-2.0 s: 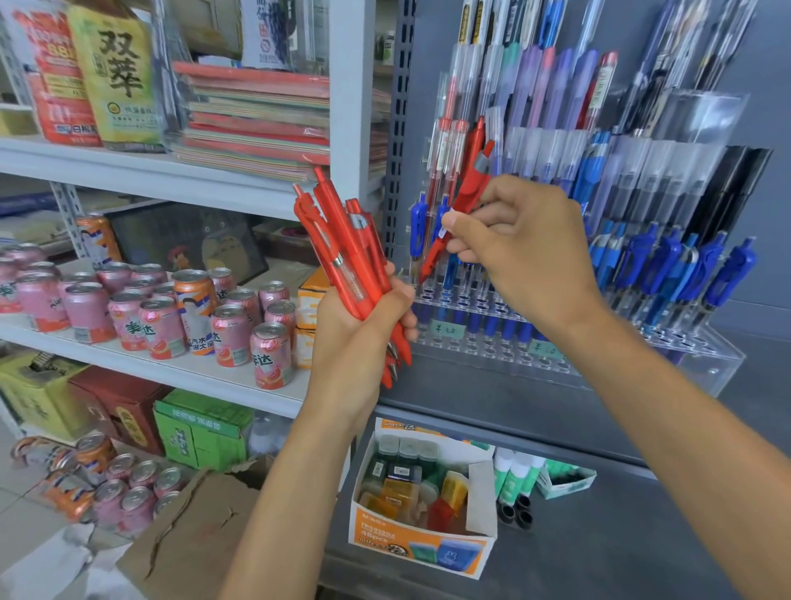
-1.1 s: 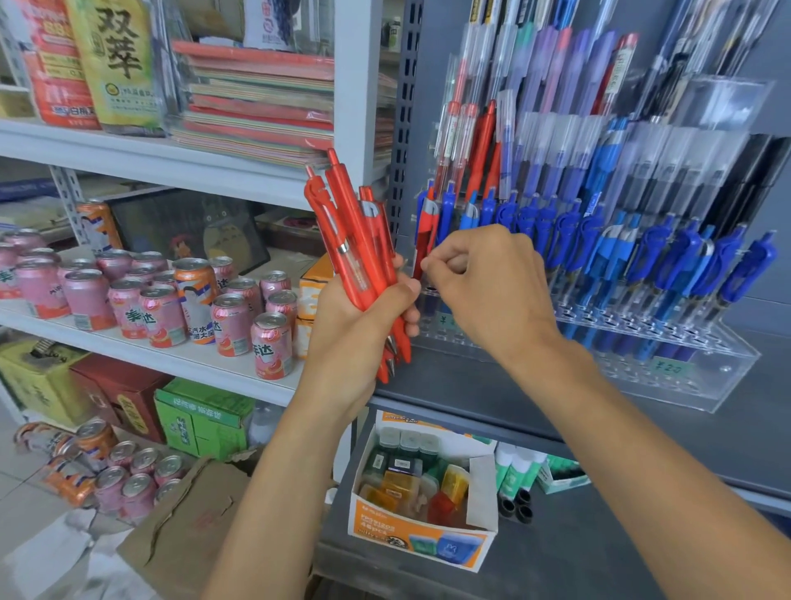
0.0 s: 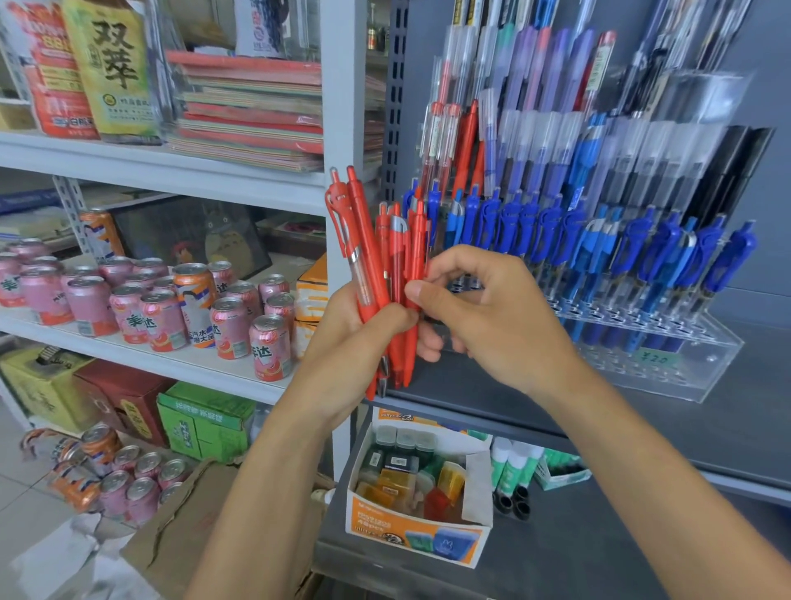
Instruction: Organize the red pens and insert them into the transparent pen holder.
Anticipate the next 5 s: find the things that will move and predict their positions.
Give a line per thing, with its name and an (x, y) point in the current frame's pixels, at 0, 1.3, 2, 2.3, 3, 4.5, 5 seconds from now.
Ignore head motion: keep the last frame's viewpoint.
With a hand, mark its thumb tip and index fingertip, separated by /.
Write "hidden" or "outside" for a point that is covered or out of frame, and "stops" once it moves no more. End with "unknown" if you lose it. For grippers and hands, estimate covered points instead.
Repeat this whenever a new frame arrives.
bunch of red pens: (377, 272) (359, 273) (363, 276) (372, 278) (387, 257) (391, 282) (383, 271)
solid red pen: (414, 287) (468, 194) (426, 240) stops
red pen with clear barrel: hidden hidden hidden hidden (382, 249) (431, 272) (484, 207)
left hand: (413, 307)/(434, 294) (407, 309)/(415, 279) (411, 305)/(417, 290) (416, 302)/(424, 291) (426, 306)/(429, 285) (414, 268)/(428, 263) (401, 265)/(413, 277)
right hand: (410, 285)/(421, 297) (458, 195)/(472, 202) (416, 236)/(431, 260) (425, 236)/(431, 260) (374, 280)/(397, 289) (424, 265)/(425, 285) (472, 211)/(482, 219)

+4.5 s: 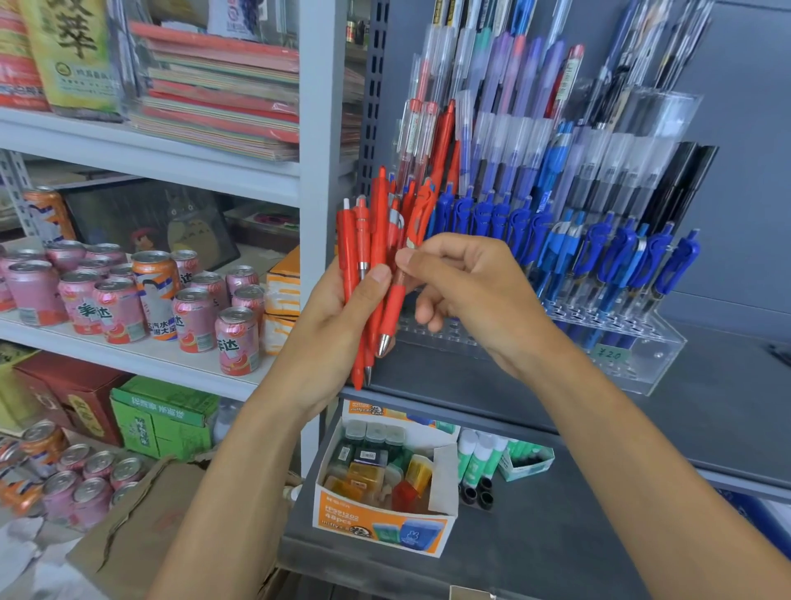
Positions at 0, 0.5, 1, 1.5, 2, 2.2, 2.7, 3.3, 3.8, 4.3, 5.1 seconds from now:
bunch of red pens: (366, 275) (358, 263) (351, 264) (347, 266) (358, 270) (344, 264) (385, 249) (409, 275) (387, 269) (356, 278) (361, 251)
red pen with clear barrel: (405, 266) (458, 205) (443, 207) (427, 231) (429, 228) (420, 236) stops
red pen with grey clip: hidden hidden hidden hidden hidden hidden hidden (440, 268) (431, 271) (494, 199) (450, 238)
left hand: (389, 262)/(403, 257) (377, 258)/(388, 271) (369, 256)/(381, 262) (369, 259)/(378, 269) (385, 270)/(387, 279) (369, 263)/(372, 277) (407, 246)/(416, 259) (423, 270)/(448, 301) (410, 270)/(432, 272) (381, 279)/(399, 284) (385, 242)/(388, 273)
right hand: (399, 259)/(399, 279) (447, 208)/(456, 217) (433, 214)/(447, 225) (412, 224)/(433, 250) (420, 218)/(440, 260) (407, 231)/(429, 264) (456, 230)/(446, 248) (437, 255)/(441, 283) (429, 258)/(426, 271) (509, 180)/(489, 176) (447, 226)/(457, 255)

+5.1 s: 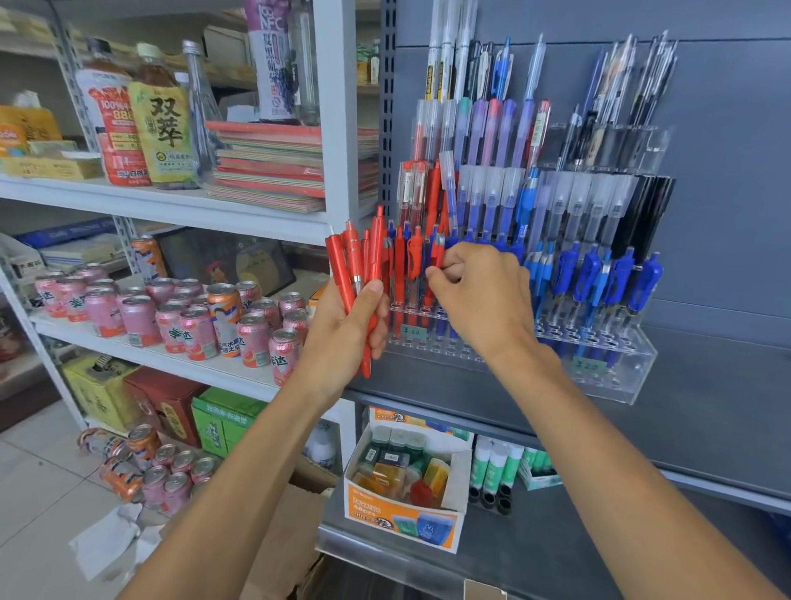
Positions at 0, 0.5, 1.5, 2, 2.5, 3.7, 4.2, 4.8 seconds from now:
bunch of red pens: (360, 287) (361, 287) (392, 305) (392, 309) (369, 302) (379, 295) (384, 299) (423, 308)
solid red pen: hidden hidden (414, 284) (449, 281) (468, 244) (449, 277) (444, 282) hidden
left hand: (378, 280)/(382, 303) (380, 280)/(382, 297) (412, 300)/(426, 323) (411, 302)/(429, 297) (384, 292)/(400, 284) (394, 286)/(413, 284) (399, 290)/(415, 292) (442, 298)/(461, 293)
right hand: (433, 262)/(443, 284) (432, 260)/(442, 286) (418, 284)/(416, 293) (449, 274)/(447, 286) (468, 242)/(466, 259) (450, 277)/(464, 306) (440, 289)/(463, 312) (457, 309)/(449, 315)

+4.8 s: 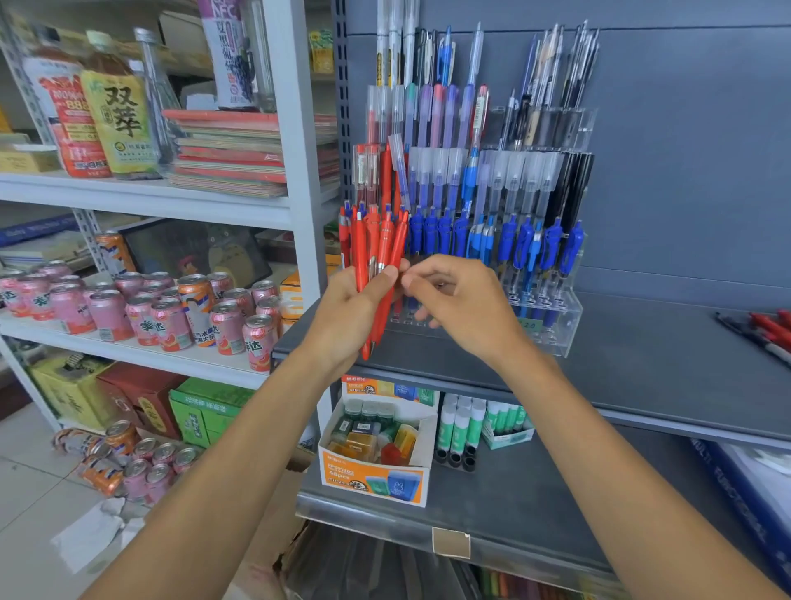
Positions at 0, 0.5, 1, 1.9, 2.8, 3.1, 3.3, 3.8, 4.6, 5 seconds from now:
bunch of red pens: (376, 278) (381, 280) (367, 253) (347, 267) (343, 264) (344, 266) (348, 267) (375, 279) (393, 287) (379, 266)
solid red pen: hidden (413, 283) (447, 227) (414, 253) (409, 254) (411, 260) stops
red pen with clear barrel: hidden hidden hidden hidden hidden hidden hidden (388, 272) (427, 283) (465, 228)
left hand: (393, 269)/(410, 264) (398, 274)/(418, 272) (382, 248)/(397, 244) (358, 284)/(379, 269) (354, 278)/(380, 265) (352, 282)/(380, 269) (359, 282)/(384, 268) (385, 281)/(395, 272) (414, 288)/(417, 282) (389, 271)/(401, 268)
right hand: (406, 277)/(400, 283) (406, 292)/(410, 299) (438, 235)/(444, 221) (409, 251)/(417, 255) (405, 257)/(410, 264) (406, 263)/(418, 280) (404, 248)/(415, 256) (420, 256)/(419, 275) (428, 278)/(429, 285) (462, 225)/(460, 235)

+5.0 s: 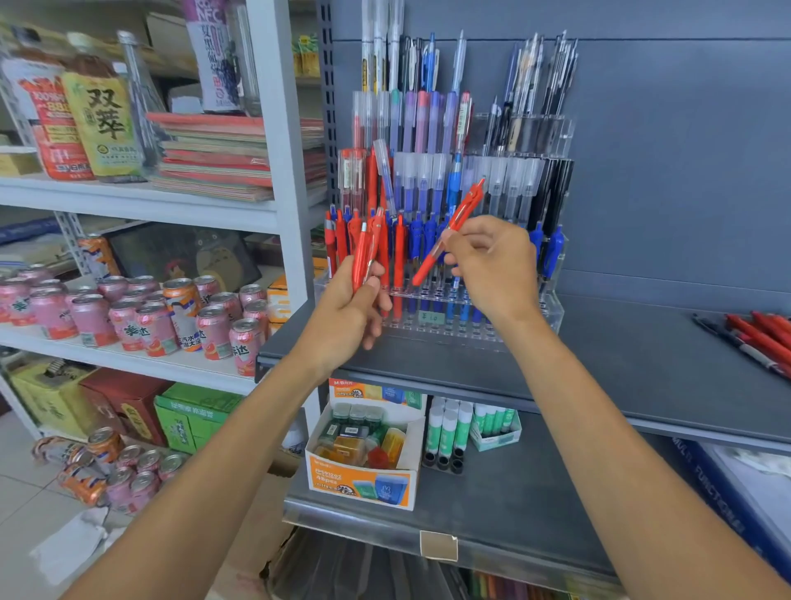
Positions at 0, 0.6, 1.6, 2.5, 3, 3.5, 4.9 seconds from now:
red pen with clear barrel: (449, 233) (425, 239) (414, 258) stops
red pen with clear barrel: hidden hidden (379, 259) (469, 239) (456, 229) (426, 257) (427, 257)
red pen with silver button: hidden hidden (365, 288) (372, 286) (363, 279) (361, 281) (436, 294)
left hand: (374, 275)/(386, 272) (362, 285)/(383, 274) (380, 281)/(399, 273) (384, 285)/(401, 276) (377, 276)/(388, 286) (378, 286)/(384, 291) (437, 302)/(453, 317)
right hand: (446, 230)/(444, 239) (425, 237)/(429, 251) (419, 256)/(414, 265) (472, 247)/(466, 248) (453, 235)/(452, 240) (426, 259)/(428, 264) (427, 296)/(434, 303)

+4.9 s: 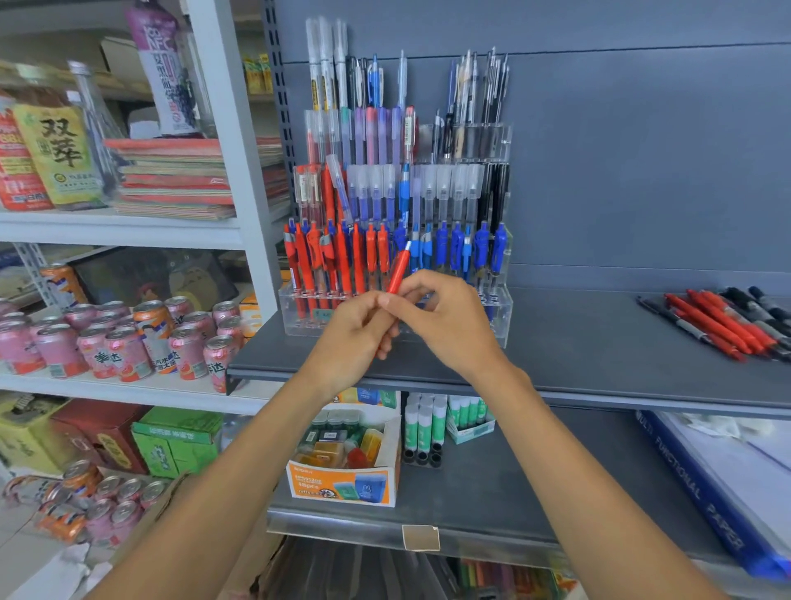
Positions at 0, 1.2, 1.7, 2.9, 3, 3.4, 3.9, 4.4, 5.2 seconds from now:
red pen with silver button: (392, 294) (414, 236) (403, 253) (398, 265) (398, 267) (398, 267) (398, 267) (398, 267) hidden
left hand: (393, 302)/(408, 314) (364, 327)/(385, 301) (358, 334)/(381, 318) (367, 331)/(391, 326) (369, 332)/(392, 326) (375, 328)/(399, 322) (512, 352)/(520, 305) (701, 362)/(715, 321) (762, 320)/(734, 318)
right hand: (382, 297)/(390, 303) (418, 228)/(415, 243) (406, 250)/(411, 267) (399, 264)/(406, 264) (392, 260)/(408, 258) (411, 279)/(410, 286) (544, 341)/(555, 296) (774, 392)/outside outside

